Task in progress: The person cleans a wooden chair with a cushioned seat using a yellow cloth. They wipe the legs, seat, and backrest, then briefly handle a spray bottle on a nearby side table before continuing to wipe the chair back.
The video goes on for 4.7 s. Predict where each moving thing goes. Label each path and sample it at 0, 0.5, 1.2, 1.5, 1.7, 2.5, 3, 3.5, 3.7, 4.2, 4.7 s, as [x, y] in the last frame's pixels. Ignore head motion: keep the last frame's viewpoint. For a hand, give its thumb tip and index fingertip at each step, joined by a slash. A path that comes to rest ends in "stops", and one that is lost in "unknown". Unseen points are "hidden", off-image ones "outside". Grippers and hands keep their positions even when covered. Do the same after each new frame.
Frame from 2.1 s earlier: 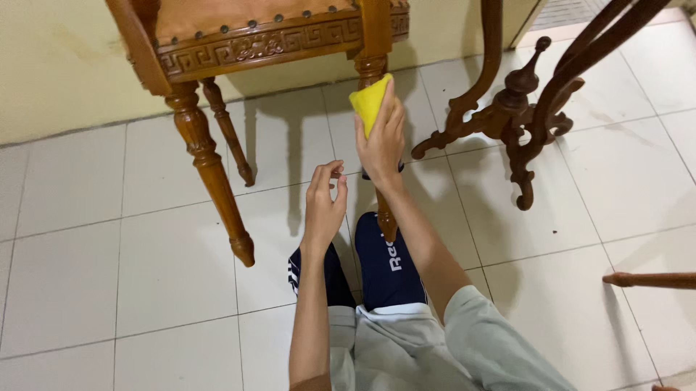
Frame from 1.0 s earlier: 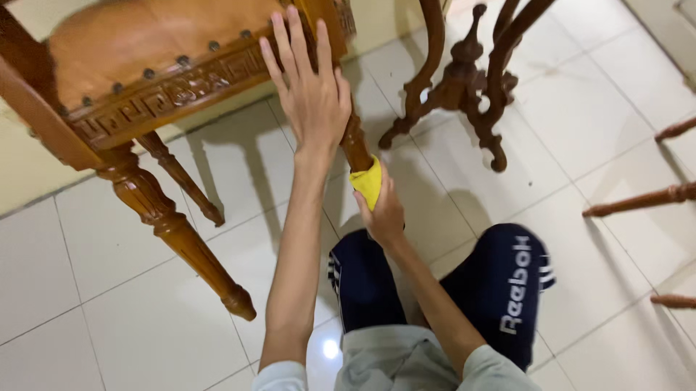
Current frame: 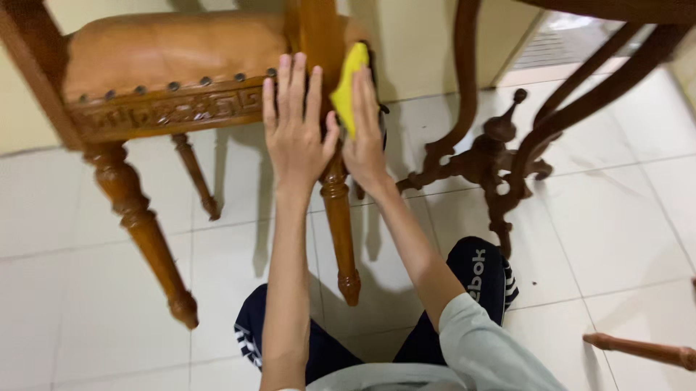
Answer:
yellow cloth with grey back: [350, 89] [369, 75] [361, 77] [367, 81] [358, 80] [366, 89] [363, 89] [356, 81] [365, 90] [356, 81] [371, 82]
left hand: [325, 113]/[312, 69] [323, 113]/[312, 65] [326, 114]/[314, 70] [324, 113]/[313, 69] [323, 114]/[312, 70] [322, 117]/[311, 73] [322, 117]/[310, 75] [323, 115]/[311, 72] [324, 116]/[313, 72] [331, 114]/[324, 71] [330, 119]/[328, 71]
right hand: [345, 118]/[352, 75] [372, 109]/[378, 50] [358, 114]/[367, 68] [360, 119]/[378, 61] [338, 113]/[357, 70] [361, 128]/[372, 68] [354, 119]/[369, 72] [338, 117]/[355, 66] [357, 118]/[364, 74] [335, 121]/[355, 73] [351, 101]/[381, 67]

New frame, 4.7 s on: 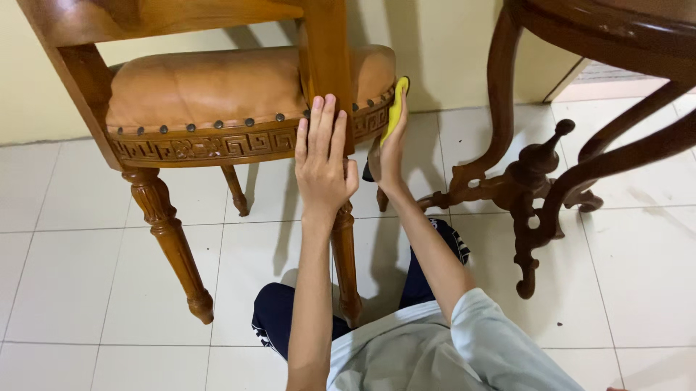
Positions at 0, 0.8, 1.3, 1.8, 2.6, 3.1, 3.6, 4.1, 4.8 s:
yellow cloth with grey back: [395, 111] [398, 106] [391, 124] [381, 118] [391, 114] [391, 125] [375, 129] [392, 174] [401, 178]
right hand: [373, 128]/[406, 97] [375, 129]/[404, 95] [387, 146]/[407, 91] [368, 139]/[379, 109] [375, 132]/[398, 98] [383, 139]/[407, 90] [371, 160]/[365, 122] [397, 175]/[404, 141] [418, 181]/[415, 151]

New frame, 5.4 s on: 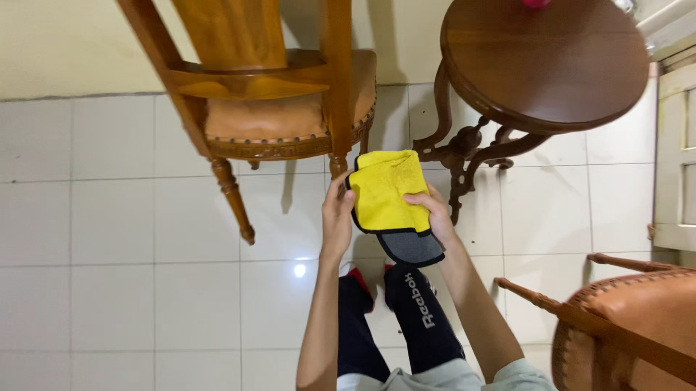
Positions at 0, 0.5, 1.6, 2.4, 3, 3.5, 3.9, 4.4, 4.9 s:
yellow cloth with grey back: [389, 199] [360, 233] [181, 140] [97, 159] [213, 146] [225, 149] [228, 146] [222, 149] [224, 150]
left hand: [352, 191]/[355, 175] [256, 258]/[264, 243] [66, 139]/[77, 128] [31, 102]/[44, 90] [191, 132]/[193, 116] [213, 130]/[214, 114] [210, 124]/[208, 104] [208, 125]/[203, 104] [205, 124]/[202, 104]
right hand: [409, 199]/[401, 177] [376, 230]/[366, 205] [189, 132]/[209, 111] [87, 167]/[126, 160] [212, 145]/[210, 133] [226, 147]/[222, 135] [224, 142]/[220, 127] [225, 146]/[217, 135] [225, 148]/[216, 133]

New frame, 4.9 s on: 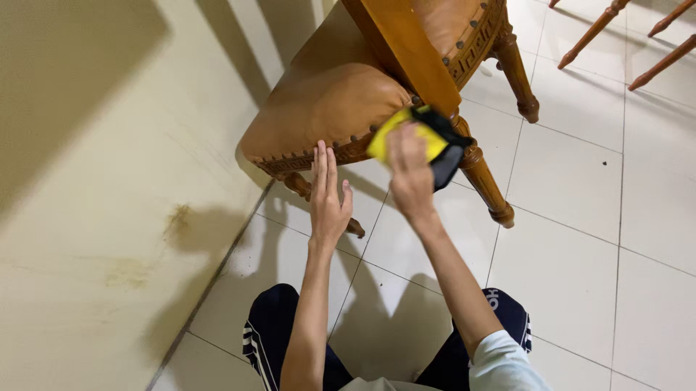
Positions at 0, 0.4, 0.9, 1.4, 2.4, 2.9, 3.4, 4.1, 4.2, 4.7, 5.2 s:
yellow cloth with grey back: [419, 143] [427, 133] [425, 134] [402, 162] [409, 146] [390, 163] [439, 154] [390, 155] [376, 159] [418, 142] [358, 167]
left hand: [344, 183]/[329, 149] [344, 184]/[328, 150] [337, 184]/[329, 150] [335, 184]/[329, 149] [335, 186]/[327, 149] [337, 188]/[328, 151] [339, 201]/[328, 168] [329, 199]/[316, 168] [329, 199]/[316, 169] [319, 206]/[308, 175] [314, 210]/[302, 181]
right hand: [403, 159]/[396, 132] [409, 149]/[411, 116] [418, 146]/[403, 118] [397, 183]/[384, 146] [407, 165]/[414, 129] [387, 176]/[375, 144] [432, 174]/[452, 131] [370, 170]/[355, 152] [352, 178]/[338, 159] [406, 146]/[395, 126] [334, 178]/[323, 160]

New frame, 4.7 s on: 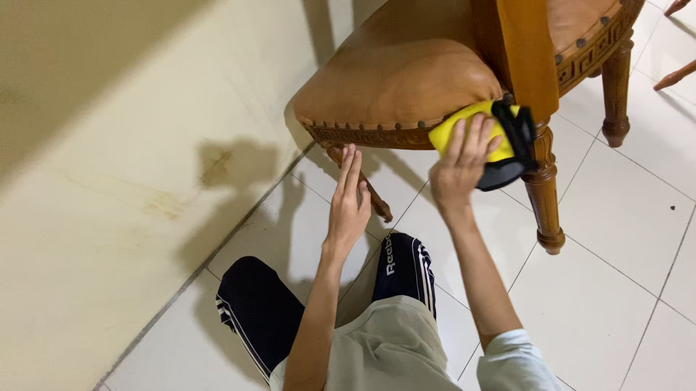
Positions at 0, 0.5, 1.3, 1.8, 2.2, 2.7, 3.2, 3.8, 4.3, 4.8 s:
yellow cloth with grey back: [483, 141] [409, 153] [481, 138] [399, 155] [427, 152] [487, 141] [404, 150] [441, 146] [491, 131] [379, 180]
left hand: [361, 185]/[357, 151] [353, 187]/[349, 155] [355, 181]/[351, 150] [352, 182]/[350, 152] [361, 181]/[362, 152] [375, 179]/[377, 149] [351, 175]/[350, 147] [348, 183]/[345, 156] [355, 176]/[355, 149] [341, 187]/[338, 157]
right hand: [467, 142]/[464, 118] [380, 158]/[374, 137] [457, 145]/[471, 118] [364, 171]/[362, 141] [398, 162]/[384, 139] [465, 149]/[468, 121] [378, 157]/[362, 135] [412, 162]/[392, 140] [474, 144]/[478, 109] [371, 191]/[353, 170]

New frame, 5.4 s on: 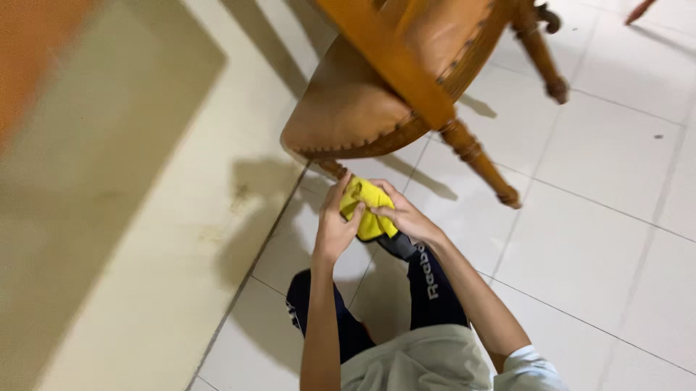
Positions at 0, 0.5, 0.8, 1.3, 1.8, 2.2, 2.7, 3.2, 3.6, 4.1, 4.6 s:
yellow cloth with grey back: [370, 209] [564, 224] outside outside outside hidden hidden hidden hidden hidden hidden
carved wooden chair with tan cushioned seat: [391, 71] [391, 71] [391, 71] [391, 71] [391, 71] [391, 71] [384, 42] [462, 55] [518, 68] [543, 111] [565, 118]
left hand: [361, 204]/[347, 172] [538, 193]/[509, 172] outside outside unknown
right hand: [373, 210]/[363, 184] [553, 234]/[536, 184] outside outside unknown

